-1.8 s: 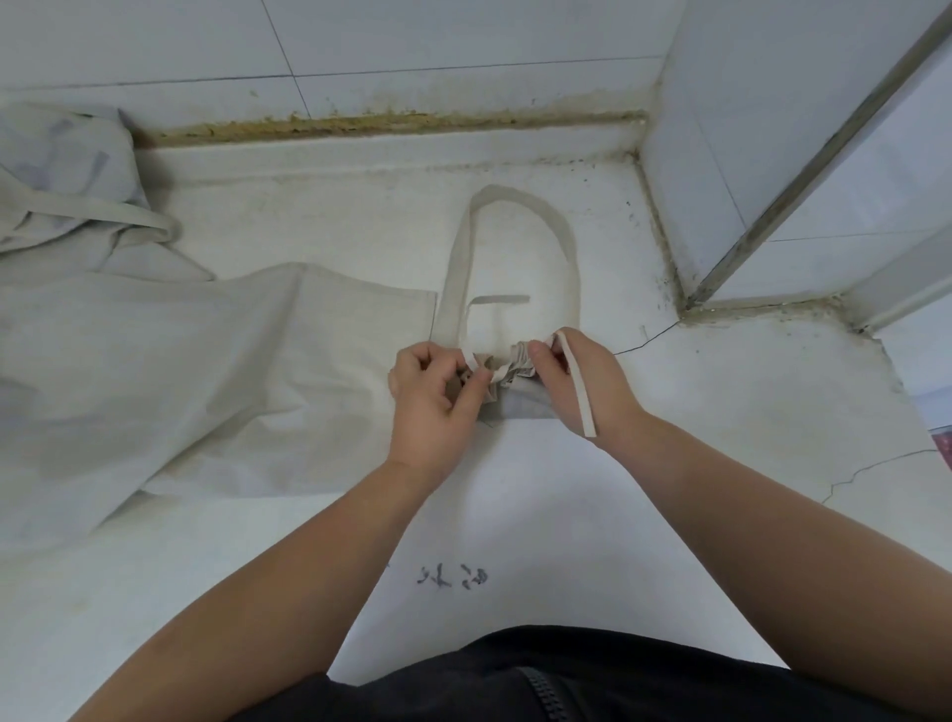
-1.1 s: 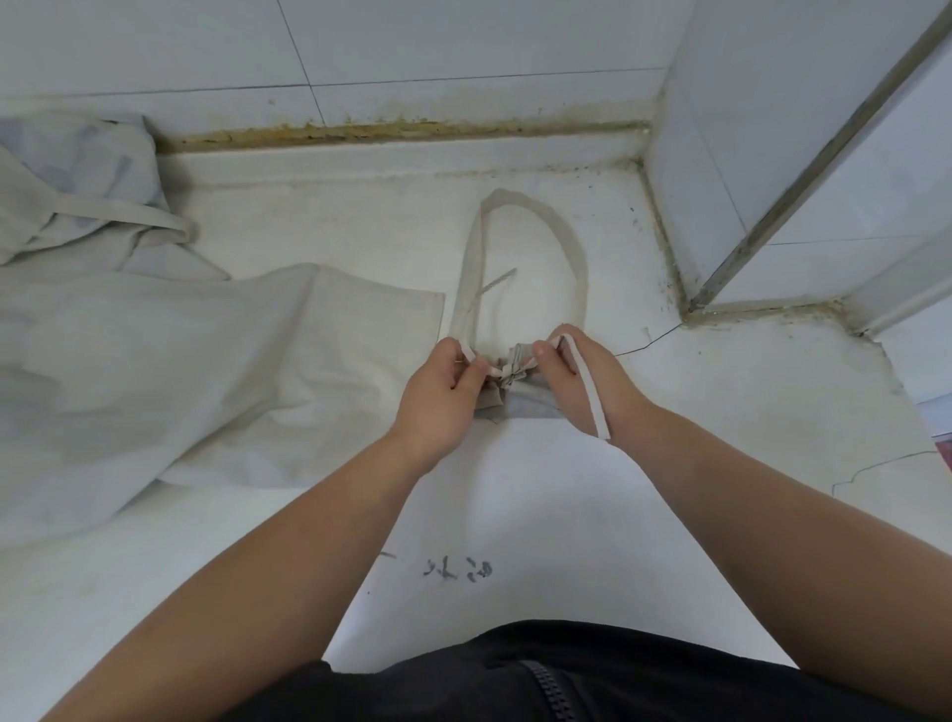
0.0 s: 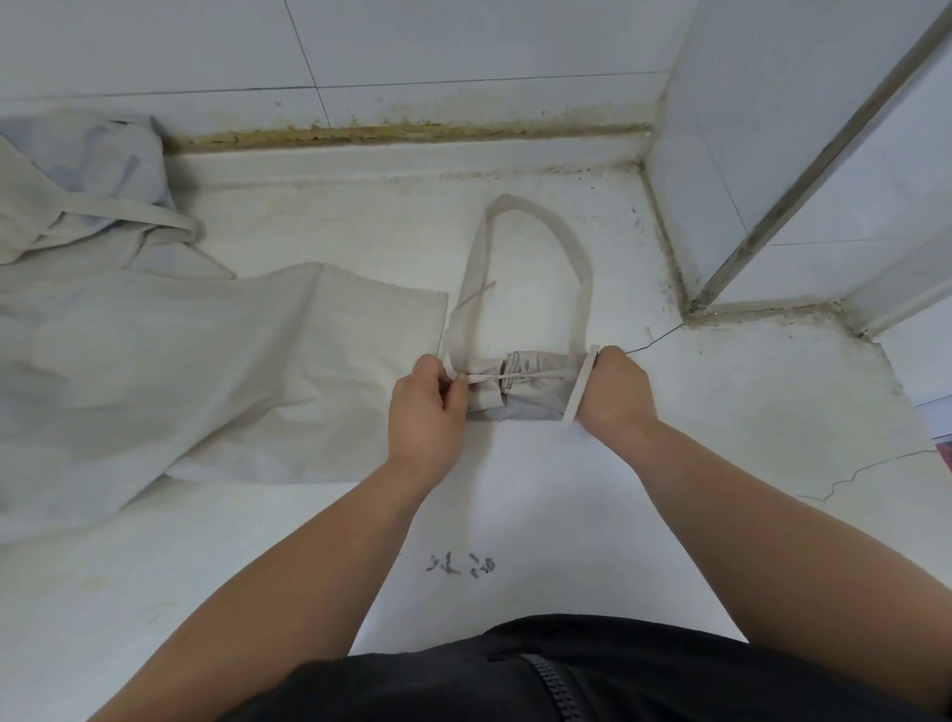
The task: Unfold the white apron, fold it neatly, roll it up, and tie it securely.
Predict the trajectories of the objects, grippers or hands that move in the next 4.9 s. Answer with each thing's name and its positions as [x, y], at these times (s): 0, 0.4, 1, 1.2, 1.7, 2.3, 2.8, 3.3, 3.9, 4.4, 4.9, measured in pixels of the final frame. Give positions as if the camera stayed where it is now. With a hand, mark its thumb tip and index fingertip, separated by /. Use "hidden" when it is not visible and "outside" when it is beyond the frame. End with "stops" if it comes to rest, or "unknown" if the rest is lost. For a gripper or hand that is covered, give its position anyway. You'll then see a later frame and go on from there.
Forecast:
rolled white apron with neck loop: [518, 387] [517, 383] [501, 368] [497, 359] [487, 348] [500, 340] [499, 352] [505, 361] [496, 351] [499, 379] [509, 385]
left hand: [454, 371]/[445, 394] [457, 369]/[443, 390] [426, 349]/[430, 358] [421, 352]/[429, 348] [423, 348]/[427, 340] [407, 325]/[425, 331] [478, 342]/[423, 348] [492, 367]/[456, 355] [476, 347]/[463, 387] [483, 352]/[507, 345] [493, 339]/[501, 381]

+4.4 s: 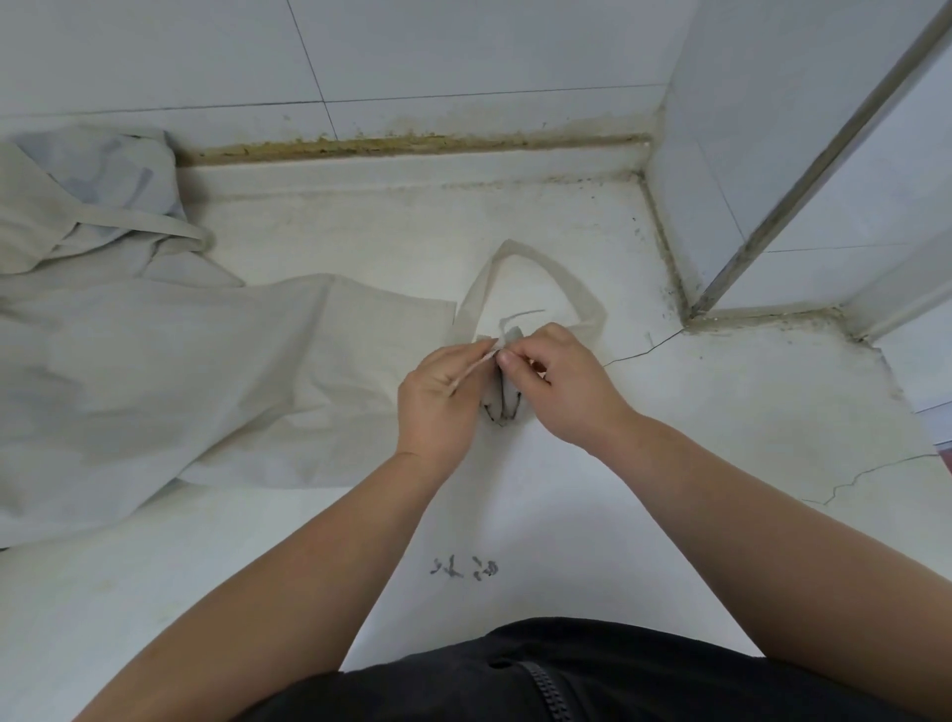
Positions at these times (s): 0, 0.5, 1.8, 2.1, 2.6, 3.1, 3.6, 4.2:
rolled white apron with neck loop: [501, 384] [511, 389] [515, 397] stops
left hand: [486, 357]/[509, 351] [495, 345]/[503, 386] [504, 366]/[519, 369] [512, 358]/[526, 363] [501, 370]/[511, 363] [497, 373]/[511, 363] [495, 368]/[514, 365] [495, 374]/[504, 362]
right hand: [501, 351]/[498, 372] [508, 351]/[522, 389] [501, 373]/[549, 379] [512, 360]/[541, 381] [512, 354]/[500, 364] [496, 351]/[498, 379] [498, 369]/[522, 385] [498, 363]/[486, 372]

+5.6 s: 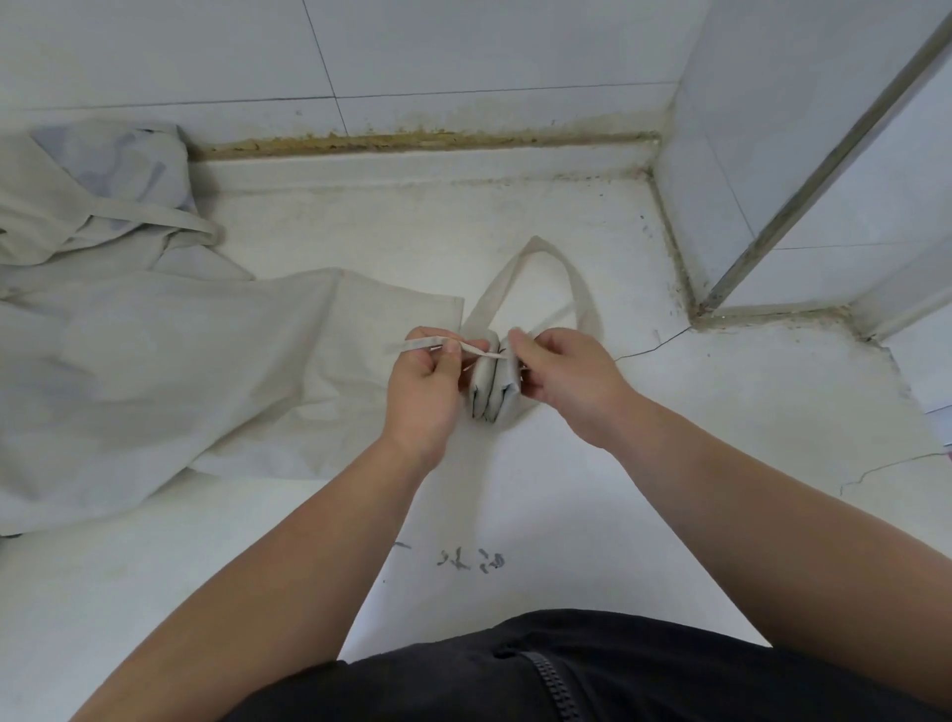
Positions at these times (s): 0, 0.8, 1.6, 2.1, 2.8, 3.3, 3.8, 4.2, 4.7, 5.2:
rolled white apron with neck loop: [494, 381] [509, 393] [506, 415] [509, 412] [514, 403] [508, 406] [504, 401] [502, 390] stops
left hand: [451, 342]/[470, 346] [482, 341]/[487, 361] [508, 379]/[507, 357] [506, 375]/[502, 365] [498, 370]/[504, 365] [495, 359]/[485, 370] [483, 366]/[479, 384] [476, 357]/[461, 375] [477, 372]/[473, 395] [478, 363]/[463, 380]
right hand: [505, 327]/[522, 362] [518, 335]/[533, 368] [511, 357]/[520, 376] [513, 358]/[514, 383] [509, 366]/[518, 378] [519, 368]/[526, 392] [521, 354]/[536, 374] [530, 357]/[536, 366] [545, 344]/[545, 355] [510, 346]/[526, 371]

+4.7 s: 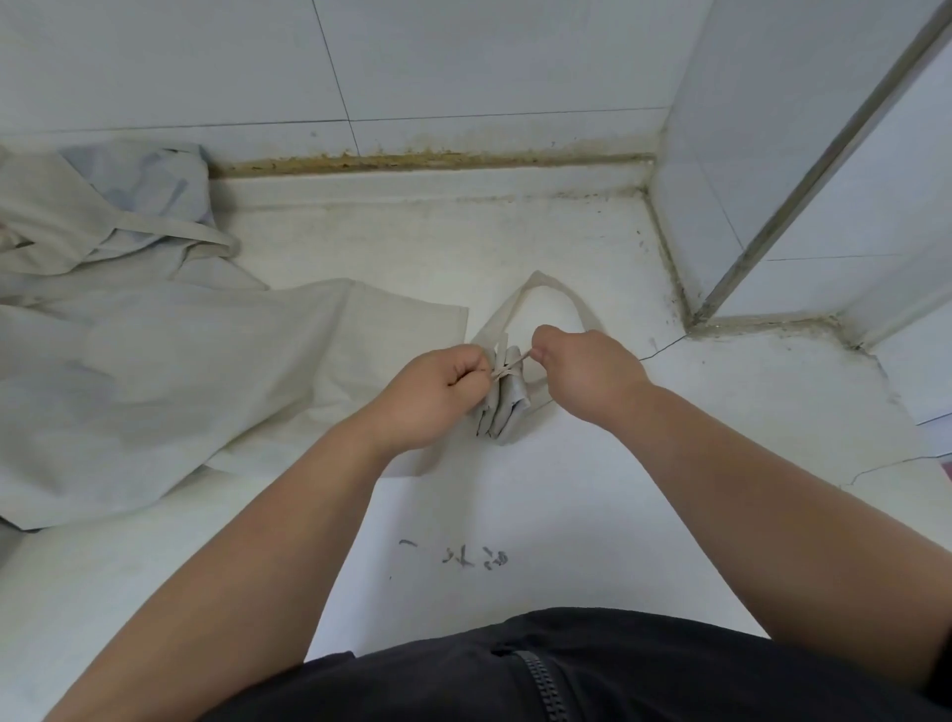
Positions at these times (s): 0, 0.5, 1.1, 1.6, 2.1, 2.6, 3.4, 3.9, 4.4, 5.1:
rolled white apron with neck loop: [503, 396] [503, 395] [495, 405] [498, 404] [497, 381] [535, 355] [540, 579] [511, 528] [659, 597] outside
left hand: [481, 375]/[477, 396] [482, 366]/[468, 382] [480, 379]/[470, 392] [482, 394]/[474, 402] [530, 404]/[490, 349] [529, 336]/[513, 326] [589, 488]/[577, 447] [516, 365]/[523, 394] [813, 188]/[850, 237] unknown
right hand: [546, 350]/[546, 359] [512, 350]/[527, 374] [554, 353]/[547, 349] [550, 355]/[541, 361] [507, 350]/[504, 369] [551, 329]/[554, 312] [560, 472]/[557, 476] [780, 363]/[783, 425] outside unknown

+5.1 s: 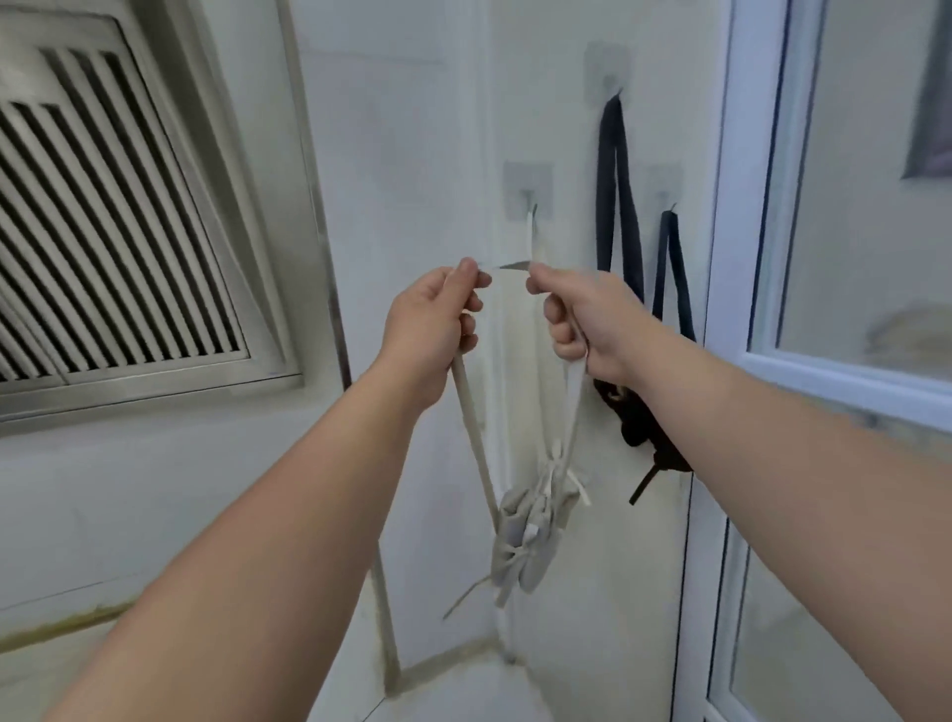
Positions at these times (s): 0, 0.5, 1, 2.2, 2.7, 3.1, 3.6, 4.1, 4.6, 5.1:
rolled white apron with neck loop: [527, 533] [588, 360] [567, 230] hidden hidden hidden hidden hidden hidden hidden
left hand: [467, 263]/[485, 289] [528, 86]/[536, 101] outside outside outside outside outside outside outside outside
right hand: [523, 274]/[530, 297] [595, 93]/[595, 112] outside [110, 305]/[98, 318] outside outside outside [24, 717]/[7, 706] [195, 677]/[240, 636] outside/[13, 606]

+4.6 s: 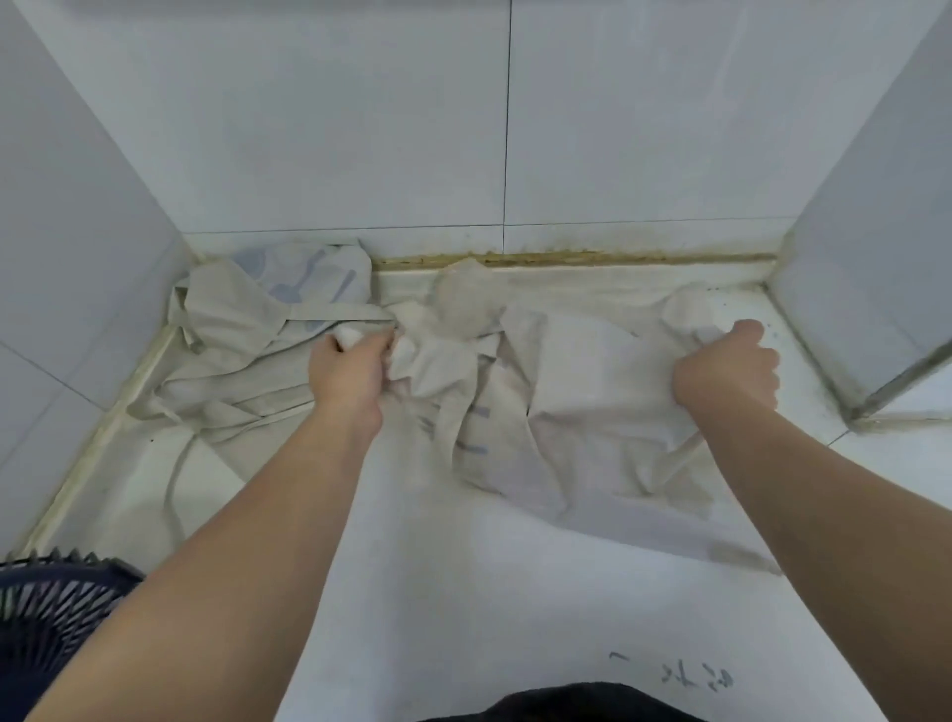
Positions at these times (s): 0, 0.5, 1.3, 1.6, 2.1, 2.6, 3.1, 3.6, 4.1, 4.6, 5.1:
white apron with utensil print: [573, 409] [567, 442] [629, 534] [638, 582] [689, 660] [705, 694] [696, 686] [711, 681] [698, 659] [686, 565] [620, 486]
left hand: [395, 336]/[381, 329] [446, 316]/[486, 283] [464, 378]/[485, 379] [624, 474]/[568, 404] [659, 663]/[641, 677] outside outside outside outside outside [600, 305]/[613, 338]
right hand: [696, 363]/[733, 336] [550, 344]/[549, 231] [667, 416]/[688, 395] [713, 492]/[732, 543] outside outside outside outside outside outside [911, 311]/[884, 249]

